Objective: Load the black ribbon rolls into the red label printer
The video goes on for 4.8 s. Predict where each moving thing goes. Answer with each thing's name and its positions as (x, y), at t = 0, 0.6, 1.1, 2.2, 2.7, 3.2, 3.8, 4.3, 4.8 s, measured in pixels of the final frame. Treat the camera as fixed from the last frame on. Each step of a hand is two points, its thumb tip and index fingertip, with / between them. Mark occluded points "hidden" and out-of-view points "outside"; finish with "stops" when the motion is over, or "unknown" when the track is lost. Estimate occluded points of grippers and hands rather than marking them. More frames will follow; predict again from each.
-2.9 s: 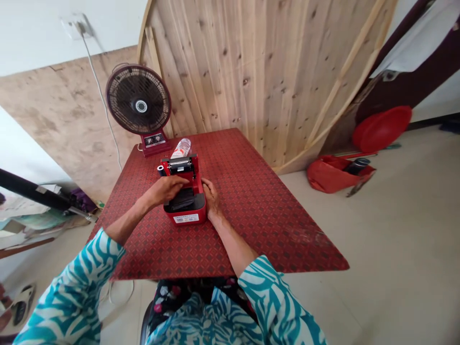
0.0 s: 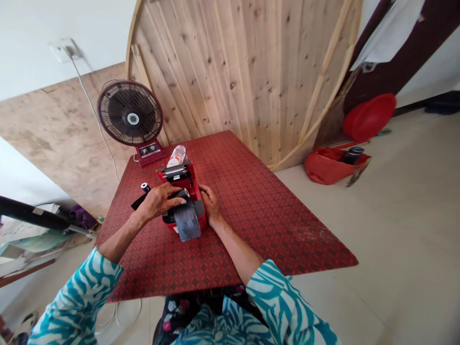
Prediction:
black ribbon roll: (180, 196) (183, 199) (183, 201) (180, 202) (181, 206) hidden hidden hidden (182, 204)
left hand: (185, 200)/(185, 192) (184, 201)/(186, 196) (187, 196)/(189, 195) (185, 230)/(190, 223) (186, 237)/(188, 224) (166, 206)/(162, 193) (168, 205)/(165, 190) (169, 215)/(166, 191) (170, 216)/(166, 192)

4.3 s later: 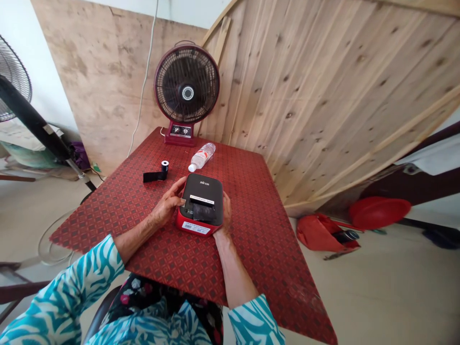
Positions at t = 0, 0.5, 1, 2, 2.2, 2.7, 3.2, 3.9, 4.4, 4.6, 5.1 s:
black ribbon roll: (164, 170) (164, 170) (164, 170) (164, 170) (164, 170) (164, 170) (164, 170) (162, 171) (191, 182) (207, 189) (202, 196)
black ribbon roll: hidden (200, 199) (200, 199) (202, 195) (204, 190) (183, 158) (183, 165) stops
left hand: (183, 203)/(188, 178) (183, 204)/(188, 179) (181, 202)/(190, 183) (200, 200)/(209, 198) (198, 190)/(213, 182) (182, 159)/(183, 151) (182, 160)/(180, 154) (165, 170)/(167, 169) unknown

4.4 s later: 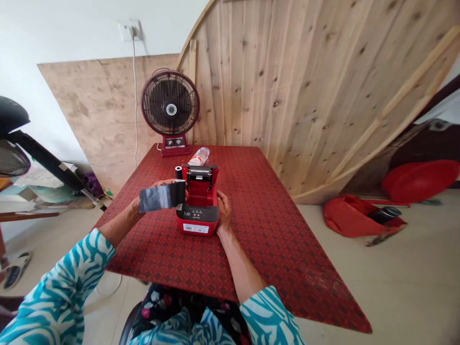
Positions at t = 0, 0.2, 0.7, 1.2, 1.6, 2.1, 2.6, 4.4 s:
black ribbon roll: (183, 187) (198, 190) (201, 199) (203, 203) (200, 202) (194, 202) (191, 203) hidden

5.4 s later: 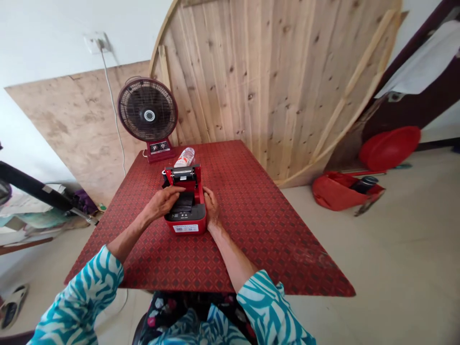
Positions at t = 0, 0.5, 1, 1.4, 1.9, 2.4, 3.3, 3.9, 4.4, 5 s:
black ribbon roll: (185, 198) (183, 198) (184, 198) (184, 195) (142, 184) (150, 189) stops
black ribbon roll: (165, 175) (165, 175) (165, 175) (165, 175) (165, 175) (165, 175) (149, 181) (186, 197) stops
left hand: (178, 194)/(185, 190) (185, 198)/(189, 197) (186, 200)/(192, 198) (182, 198)/(189, 192) (147, 184)/(143, 180) (154, 180)/(152, 177) (147, 179)/(147, 170) (189, 199)/(190, 193) (187, 200)/(193, 196) (188, 199)/(194, 195)

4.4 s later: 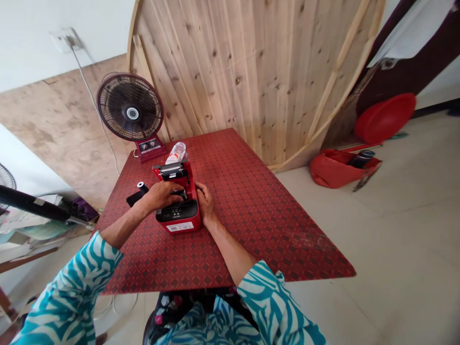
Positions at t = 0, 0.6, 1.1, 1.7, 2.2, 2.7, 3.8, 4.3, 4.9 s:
black ribbon roll: (179, 196) (179, 197) (179, 200) (176, 200) (173, 202) (171, 203) hidden hidden hidden
left hand: (180, 198)/(186, 193) (181, 197)/(187, 192) (177, 202)/(181, 200) (181, 222)/(186, 220) (179, 226)/(186, 223) (175, 228)/(185, 225) (167, 202)/(164, 187) (163, 212)/(163, 191) (164, 214)/(164, 191)
right hand: (198, 190)/(193, 184) (198, 190)/(193, 184) (198, 190)/(194, 184) (198, 191)/(194, 185) (196, 174)/(189, 170) (197, 171)/(192, 176) (193, 193)/(193, 182) unknown

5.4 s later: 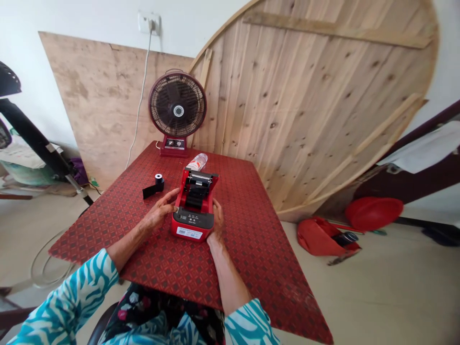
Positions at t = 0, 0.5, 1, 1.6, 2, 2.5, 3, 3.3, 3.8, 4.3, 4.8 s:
black ribbon roll: (159, 182) (159, 182) (159, 182) (159, 182) (159, 182) (159, 182) (163, 182) (197, 193) (190, 197) (198, 202) (201, 203)
black ribbon roll: (194, 201) (195, 203) (196, 202) (169, 164) (177, 174) stops
left hand: (176, 209)/(182, 190) (197, 208)/(201, 204) (195, 206)/(200, 202) (167, 169)/(170, 158) (176, 176)/(175, 170) (159, 177)/(160, 173) (162, 183)/(165, 175) (198, 199)/(201, 194) (192, 203)/(196, 202) (194, 211)/(194, 206) (193, 212)/(194, 213)

